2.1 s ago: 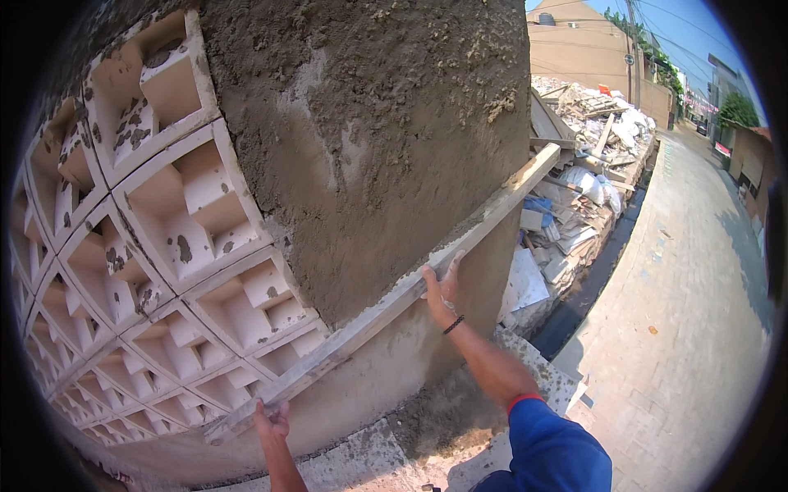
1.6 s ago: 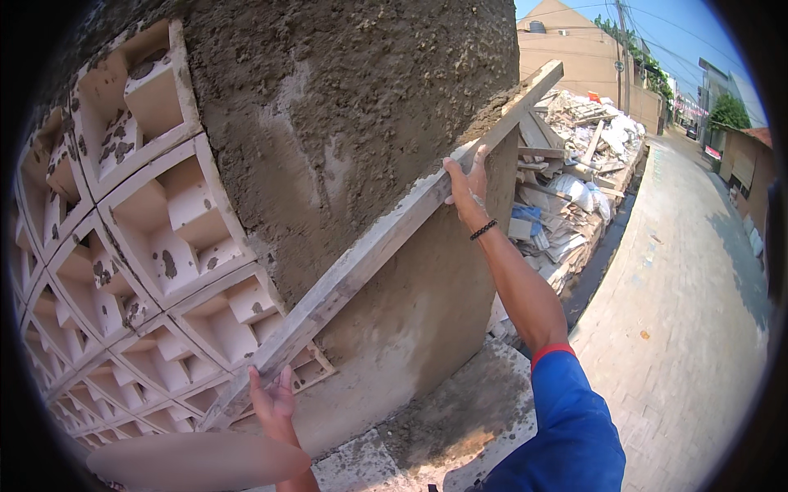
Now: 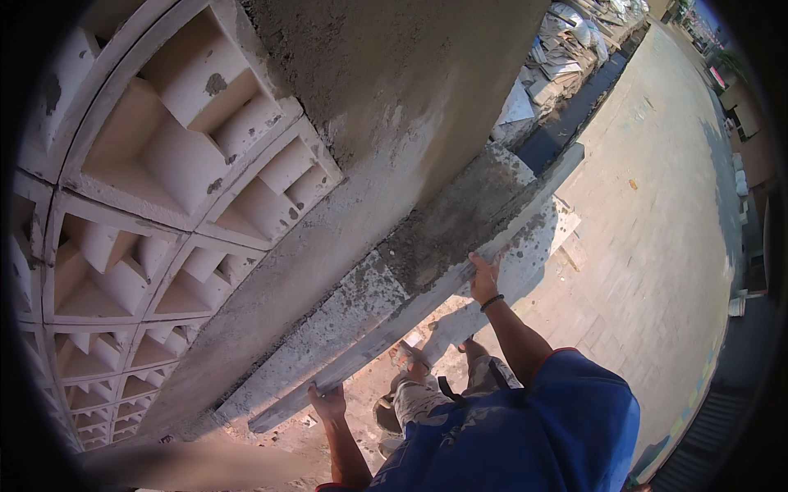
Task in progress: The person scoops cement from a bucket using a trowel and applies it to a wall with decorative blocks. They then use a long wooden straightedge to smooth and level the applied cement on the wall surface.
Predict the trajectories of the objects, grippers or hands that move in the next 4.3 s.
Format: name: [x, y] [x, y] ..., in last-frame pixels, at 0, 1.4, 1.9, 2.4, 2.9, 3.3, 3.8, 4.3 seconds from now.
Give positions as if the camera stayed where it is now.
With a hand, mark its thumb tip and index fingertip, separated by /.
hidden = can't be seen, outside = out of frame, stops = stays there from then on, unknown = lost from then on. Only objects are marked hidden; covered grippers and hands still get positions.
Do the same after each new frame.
long wooden straightedge: [419, 307] [289, 191] [270, 108] outside outside outside hidden outside
left hand: [308, 383]/[315, 376] [156, 349]/[162, 330] [110, 331]/[119, 306] [63, 295]/[81, 263] [85, 308]/[97, 286] [61, 295]/[74, 268] unknown
right hand: [469, 256]/[487, 249] [402, 92]/[421, 95] [409, 13]/[464, 20] outside outside unknown

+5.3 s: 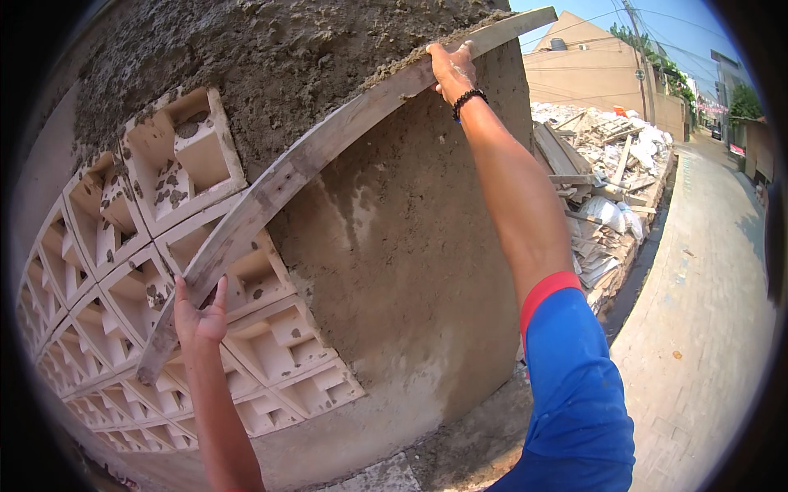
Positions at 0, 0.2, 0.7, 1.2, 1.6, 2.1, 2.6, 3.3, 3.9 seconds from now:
long wooden straightedge: [323, 144] [320, 161] [317, 252] [362, 398] [414, 487] outside [336, 386] [226, 275] [236, 188]
left hand: [177, 274]/[190, 271] [177, 294]/[190, 292] [193, 363]/[202, 357] [233, 447]/[241, 443] outside outside [201, 436]/[215, 430] [119, 325]/[133, 325] [109, 289]/[120, 285]
right hand: [430, 51]/[474, 45] [415, 67]/[463, 60] [384, 171]/[435, 150] [420, 347]/[465, 333] [449, 452]/[478, 455] [471, 457]/[487, 457] [421, 330]/[466, 322] [346, 190]/[416, 188] [354, 102]/[423, 105]

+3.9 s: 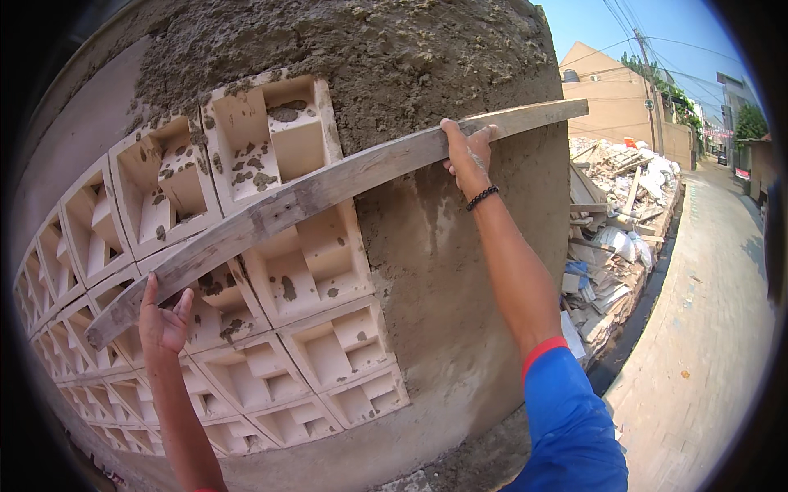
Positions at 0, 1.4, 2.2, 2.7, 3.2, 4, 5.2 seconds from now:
long wooden straightedge: [335, 183] [348, 125] [353, 134] [353, 138] [354, 68] [373, 159] outside
left hand: [156, 271]/[167, 271] [163, 250]/[172, 248] [177, 243]/[185, 244] [171, 248]/[181, 247] [190, 179]/[203, 182] [191, 261]/[207, 262] outside
right hand: [447, 122]/[497, 133] [449, 68]/[496, 73] [458, 71]/[499, 79] [458, 77]/[501, 83] [465, 11]/[474, 28] [475, 93]/[507, 101] [483, 459]/[512, 460]

